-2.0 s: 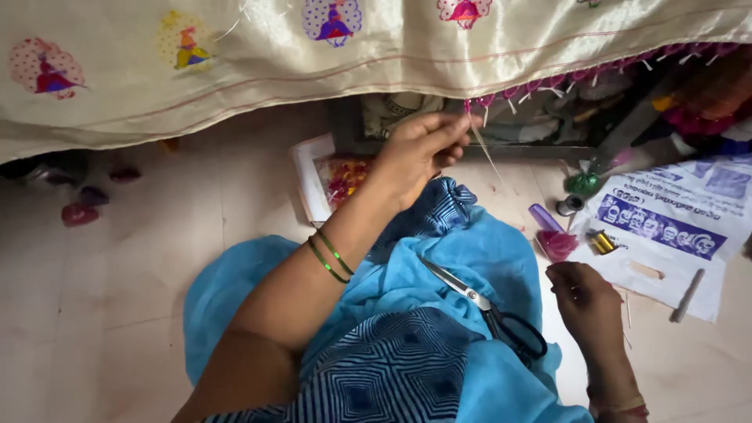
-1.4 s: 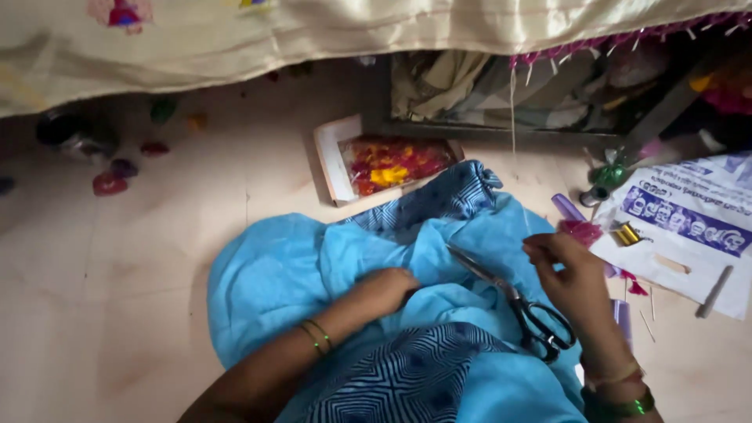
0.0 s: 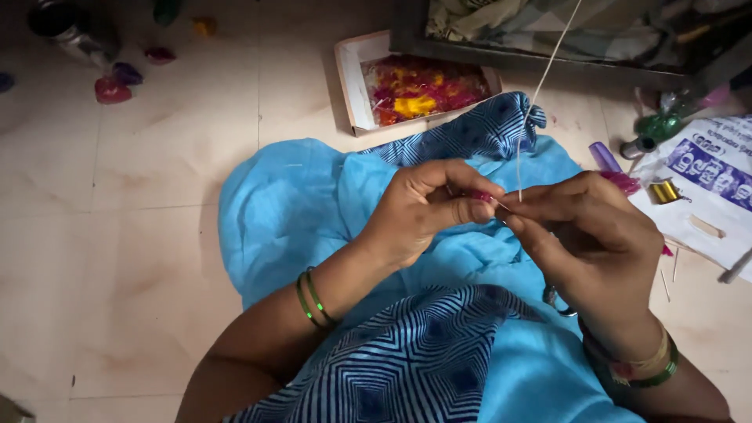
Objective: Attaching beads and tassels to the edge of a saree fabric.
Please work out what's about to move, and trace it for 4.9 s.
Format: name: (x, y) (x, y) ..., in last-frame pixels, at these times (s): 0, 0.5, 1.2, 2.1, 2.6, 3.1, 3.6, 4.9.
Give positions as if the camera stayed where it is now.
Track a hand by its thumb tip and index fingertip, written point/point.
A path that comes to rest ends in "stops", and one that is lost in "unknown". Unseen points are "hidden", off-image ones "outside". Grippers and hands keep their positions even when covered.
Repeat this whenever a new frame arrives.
sewing needle with white thread: (501, 206) (491, 216) (482, 219) (491, 224) (645, 104) (601, 25) (592, 23) outside
small bunch of magenta beads: (484, 197) (473, 207) (476, 218) (486, 220) (652, 96) (603, 5) outside hidden
left hand: (484, 208)/(494, 190) (477, 221)/(477, 204) (476, 232)/(478, 212) (475, 236)/(484, 193) (483, 150)/(477, 144) outside/(580, 5) outside/(578, 10) outside
right hand: (515, 225)/(519, 201) (509, 234)/(508, 210) (500, 235)/(499, 219) (500, 233)/(502, 224) (666, 107)/(657, 80) (608, 4)/outside (603, 6)/outside outside

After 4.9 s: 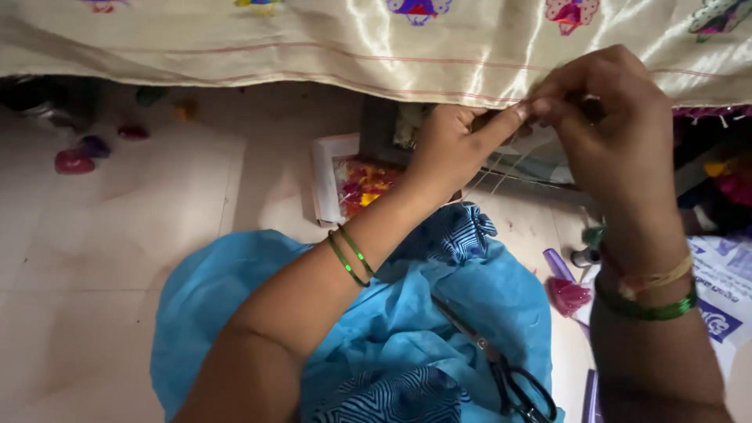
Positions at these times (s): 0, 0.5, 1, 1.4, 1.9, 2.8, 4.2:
sewing needle with white thread: (529, 106) (534, 95) (540, 84) (544, 75) (554, 74) (548, 89) (423, 333)
small bunch of magenta beads: hidden (515, 111) (515, 116) (518, 117) (525, 119) (526, 127) (521, 129)
left hand: (519, 112)/(530, 103) (504, 98)/(516, 103) (515, 131)/(514, 124) (516, 134)/(514, 124) (519, 134)/(511, 137) (524, 132)/(519, 134) (515, 142)/(515, 135)

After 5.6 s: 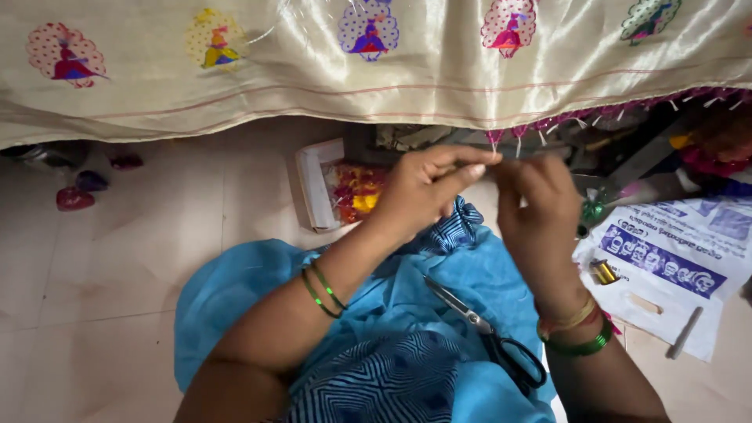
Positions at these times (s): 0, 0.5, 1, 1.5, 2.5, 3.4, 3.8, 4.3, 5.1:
sewing needle with white thread: (495, 162) (495, 165) (495, 168) (494, 171) (504, 175) (500, 166) (499, 162) (498, 155) (473, 174)
left hand: (477, 172)/(490, 160) (478, 165)/(486, 151) (478, 161)/(470, 153) (485, 178)/(482, 173) (489, 179)/(493, 175) (474, 163)/(473, 154) (487, 164)/(482, 160) (470, 159)/(466, 159) (465, 171)/(459, 174)
right hand: (508, 169)/(508, 164) (514, 154)/(509, 128) (498, 160)/(489, 143) (502, 179)/(501, 174) (521, 184)/(518, 181) (498, 162)/(490, 150) (510, 170)/(505, 152) (523, 152)/(516, 154) (486, 180)/(485, 179)

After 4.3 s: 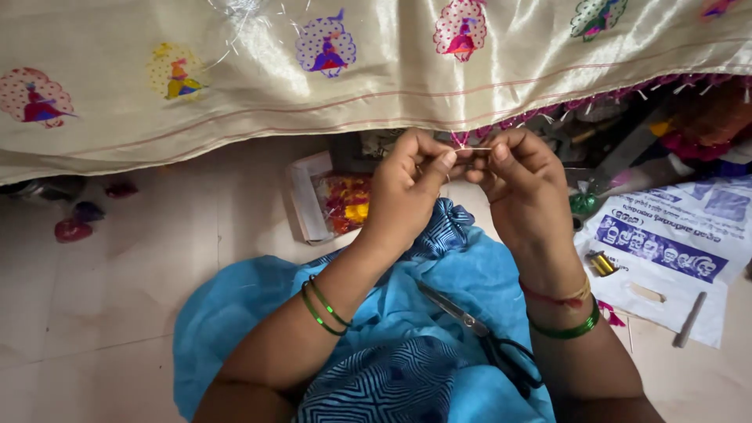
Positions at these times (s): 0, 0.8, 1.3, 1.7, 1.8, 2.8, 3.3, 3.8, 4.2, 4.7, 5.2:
black-handled scissors: (481, 329) (481, 329) (481, 329) (481, 329) (481, 329) (545, 309) (531, 220) (511, 297) (476, 308) stops
sewing needle with white thread: (477, 149) (454, 169) (458, 174) (449, 175) (446, 174) (451, 164) (453, 159) (455, 191) (495, 273) (529, 243) (475, 230)
small bunch of magenta beads: (459, 139) (459, 139) (455, 136) (442, 137) (440, 139) (467, 133) (467, 133) (467, 133) (467, 133) (467, 133) hidden
left hand: (451, 155)/(447, 156) (447, 167)/(441, 171) (454, 148)/(452, 152) (447, 145)/(442, 151) (444, 146)/(440, 151) (477, 145)/(478, 136) (453, 160)/(458, 154) (455, 191)/(454, 186) (475, 305)/(472, 300) (392, 308)/(391, 302) (391, 337)/(393, 337)
right hand: (501, 146)/(495, 147) (467, 175)/(466, 174) (460, 179)/(466, 178) (470, 258)/(469, 251) (475, 255)/(474, 247) (561, 346)/(550, 327) (555, 276)/(554, 253) (530, 336)/(527, 318) (526, 262)/(502, 253) (545, 228)/(548, 214) (496, 226)/(512, 198)

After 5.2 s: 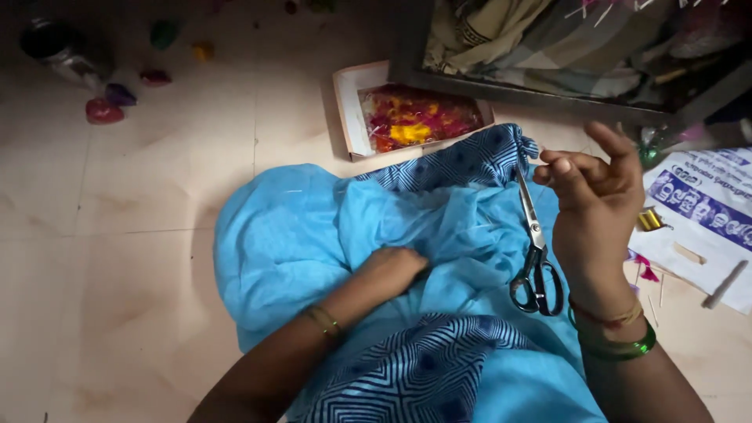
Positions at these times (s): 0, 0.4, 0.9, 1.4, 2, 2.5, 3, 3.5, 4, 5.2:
sewing needle with white thread: (538, 163) (517, 172) (462, 208) (466, 218) (464, 220) (458, 224) (457, 226) (482, 221) (575, 141) (526, 143)
small bunch of magenta beads: hidden hidden (442, 201) (452, 208) (453, 215) (448, 217) (448, 222) (474, 217) (586, 127) (532, 132)
left hand: (414, 274)/(416, 274) (402, 277)/(410, 272) (430, 204)/(437, 191) (442, 210)/(450, 197) (440, 214)/(447, 201) (439, 216)/(444, 208) (438, 219)/(440, 212) (439, 238)/(442, 229) (452, 202)/(460, 207) (383, 279)/(380, 276)
right hand: (565, 160)/(590, 130) (537, 164)/(537, 152) (480, 215)/(474, 202) (482, 236)/(475, 221) (481, 237)/(474, 225) (474, 238)/(467, 228) (473, 240)/(465, 230) (484, 225)/(481, 220) (590, 136)/(592, 116) (536, 140)/(533, 125)

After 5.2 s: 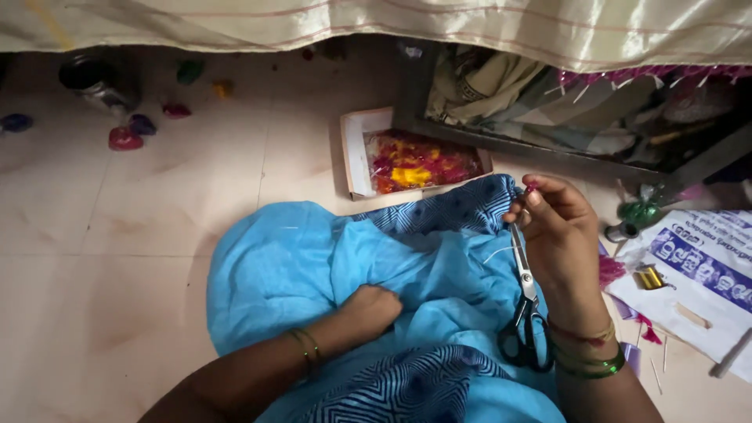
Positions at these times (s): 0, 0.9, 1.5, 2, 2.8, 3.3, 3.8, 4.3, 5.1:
sewing needle with white thread: (525, 197) (523, 132) (546, 151) (550, 154) (532, 137) (519, 125) (520, 124) (498, 215) (491, 240)
small bunch of magenta beads: (531, 188) (523, 127) (540, 137) (543, 138) (512, 131) (513, 135) (510, 135) (515, 130) (514, 130)
left hand: (389, 317)/(387, 315) (518, 117)/(519, 124) (524, 131)/(535, 134) (526, 133)/(535, 134) (499, 134)/(504, 135) (506, 141)/(516, 129) (512, 140)/(517, 135) (507, 141)/(514, 142) (501, 142)/(503, 139)
right hand: (534, 195)/(531, 182) (527, 136)/(526, 126) (532, 151)/(533, 130) (533, 151)/(539, 132) (562, 149)/(573, 144) (527, 121)/(533, 107) (531, 123)/(532, 123) (502, 222)/(502, 219) (498, 262)/(486, 240)

